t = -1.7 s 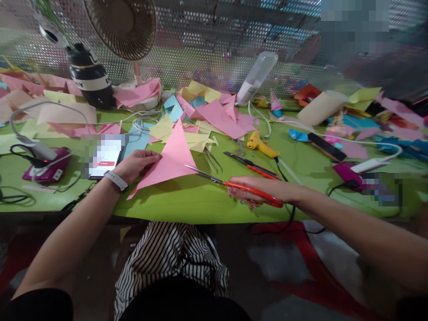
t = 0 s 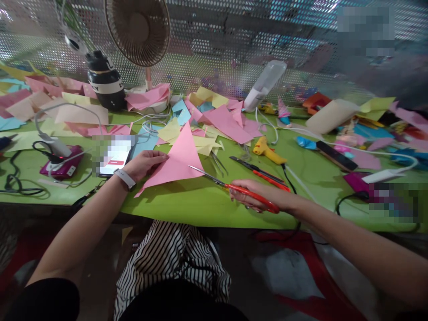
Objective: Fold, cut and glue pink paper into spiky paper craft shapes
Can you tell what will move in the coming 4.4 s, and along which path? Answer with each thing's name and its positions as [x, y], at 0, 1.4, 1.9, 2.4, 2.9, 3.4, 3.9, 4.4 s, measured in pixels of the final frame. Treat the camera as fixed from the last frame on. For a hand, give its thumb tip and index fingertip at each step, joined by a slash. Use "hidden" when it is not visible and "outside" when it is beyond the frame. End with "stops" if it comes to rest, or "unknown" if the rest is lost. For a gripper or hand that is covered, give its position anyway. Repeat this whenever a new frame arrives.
folded pink paper triangle: [180, 160] [182, 164] [183, 166] stops
red and yellow scissors: [234, 188] [227, 189] [224, 187] [221, 186] [220, 186] stops
right hand: [222, 199]/[234, 199] [215, 200]/[228, 200] [213, 196]/[223, 197] [209, 196]/[221, 196] [209, 193]/[221, 194] [205, 193]/[220, 193] [203, 192]/[218, 192] [205, 192]/[223, 191]

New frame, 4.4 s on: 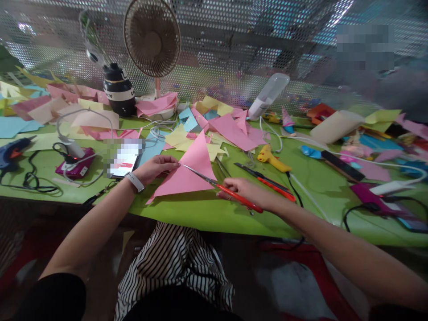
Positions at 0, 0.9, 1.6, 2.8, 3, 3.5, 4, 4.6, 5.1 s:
folded pink paper triangle: [192, 172] [186, 180] [189, 172] stops
red and yellow scissors: [223, 189] [228, 174] [240, 191] [226, 191] stops
right hand: [212, 196]/[229, 195] [232, 167]/[238, 177] [230, 193]/[238, 203] [215, 194]/[225, 203] stops

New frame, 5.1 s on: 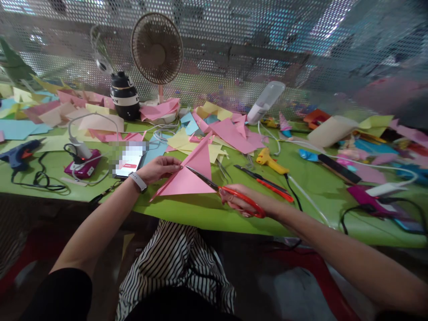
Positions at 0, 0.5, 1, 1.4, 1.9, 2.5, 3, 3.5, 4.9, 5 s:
folded pink paper triangle: [191, 175] [190, 174] [189, 174] [195, 177] [195, 186] [199, 181] [195, 182] [190, 181] stops
red and yellow scissors: [225, 191] [229, 191] [240, 167] [243, 169] [246, 171] stops
left hand: [183, 170]/[181, 167] [182, 169]/[180, 166] [182, 169]/[181, 166] [189, 169]/[187, 167] [190, 178]/[190, 177] [190, 181]/[197, 171] [186, 182]/[195, 172] [187, 177]/[190, 167] [185, 172]/[185, 171] [186, 173]/[186, 171]
right hand: [215, 196]/[224, 202] [221, 200]/[227, 203] [233, 169]/[245, 175] [235, 165]/[237, 162] [207, 169]/[212, 170] [217, 169]/[217, 163] [205, 185]/[199, 181] [199, 173]/[201, 174] [199, 174]/[198, 171] [199, 173]/[198, 171]

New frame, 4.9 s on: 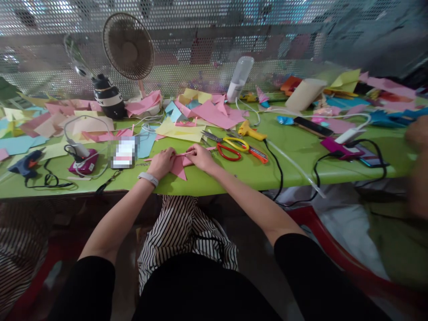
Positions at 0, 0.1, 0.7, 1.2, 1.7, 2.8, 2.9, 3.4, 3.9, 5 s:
left hand: [175, 156]/[175, 155] [175, 156]/[175, 155] [188, 176]/[185, 161] [190, 176]/[186, 162] [190, 177]/[186, 162] [190, 176]/[187, 163] [190, 177]/[187, 163] [190, 176]/[186, 163] [190, 178]/[186, 163] [186, 176]/[185, 163]
right hand: [186, 155]/[186, 153] [187, 154]/[186, 152] [187, 155]/[185, 153] [186, 155]/[185, 152] [186, 155]/[184, 152] [186, 155]/[184, 153] [186, 155]/[184, 153] [185, 154]/[185, 152] [188, 169]/[184, 159] [185, 176]/[184, 164]

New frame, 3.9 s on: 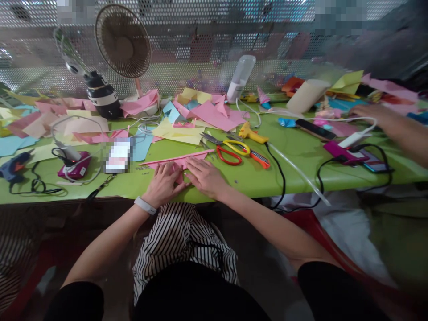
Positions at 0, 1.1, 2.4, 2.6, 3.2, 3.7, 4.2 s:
left hand: [189, 183]/[184, 167] [184, 182]/[183, 167] [188, 184]/[186, 168] [188, 183]/[185, 167] [188, 183]/[185, 167] [187, 175]/[184, 171] [187, 174]/[180, 175]
right hand: [186, 174]/[182, 163] [183, 182]/[181, 169] [195, 180]/[194, 167] [192, 163]/[198, 167] [193, 172]/[204, 169] [188, 172]/[201, 168] [188, 172]/[201, 168]

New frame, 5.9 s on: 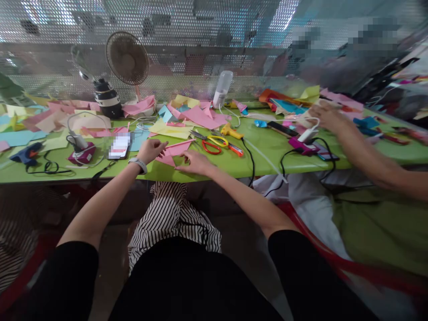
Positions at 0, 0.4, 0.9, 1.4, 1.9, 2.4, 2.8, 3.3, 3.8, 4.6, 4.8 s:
left hand: [171, 144]/[165, 153] [165, 160]/[164, 155] [164, 165]/[166, 159] [165, 162]/[168, 158] [161, 159]/[168, 155] [163, 159]/[165, 158] [164, 154]/[164, 158] [163, 155]/[163, 159] [163, 153]/[162, 157] stops
right hand: [176, 169]/[180, 158] [175, 168]/[177, 168] [177, 167]/[176, 160] [173, 160]/[173, 161] [178, 159]/[170, 149] [171, 161]/[167, 156] [167, 154]/[167, 155] [164, 145]/[170, 154] [168, 150]/[171, 151] [173, 149]/[173, 151] [173, 150]/[172, 151]

